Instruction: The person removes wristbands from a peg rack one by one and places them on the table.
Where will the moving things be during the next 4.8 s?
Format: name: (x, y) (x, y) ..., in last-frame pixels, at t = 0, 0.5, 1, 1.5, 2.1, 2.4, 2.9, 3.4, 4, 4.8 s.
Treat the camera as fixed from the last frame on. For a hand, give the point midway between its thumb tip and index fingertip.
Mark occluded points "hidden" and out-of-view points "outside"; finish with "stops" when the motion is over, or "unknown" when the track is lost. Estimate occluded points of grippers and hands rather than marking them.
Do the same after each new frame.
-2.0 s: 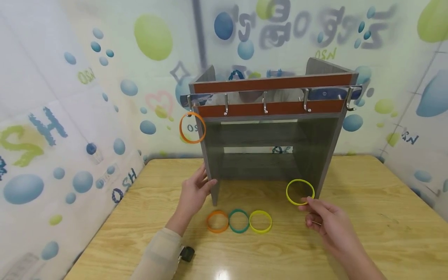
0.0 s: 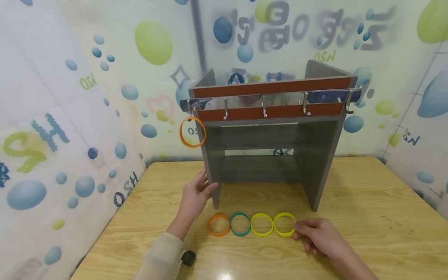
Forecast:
right hand: (290, 228) (291, 232) (293, 230) (288, 222) (270, 184) (251, 170) (215, 150) (198, 140) (196, 141) (195, 134)

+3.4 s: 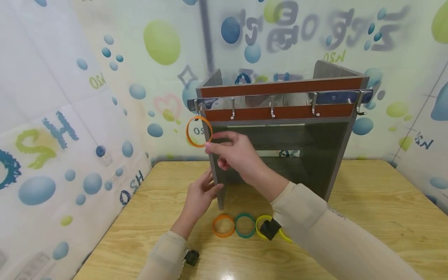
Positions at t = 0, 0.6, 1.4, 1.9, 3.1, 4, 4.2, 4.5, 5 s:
orange wristband: (199, 132) (199, 132) (196, 126) (198, 136) (241, 176) (291, 193) (302, 198) (313, 203) (317, 219)
right hand: (205, 140) (202, 141) (201, 134) (204, 141) (247, 176) (296, 194) (308, 198) (320, 202) (325, 220)

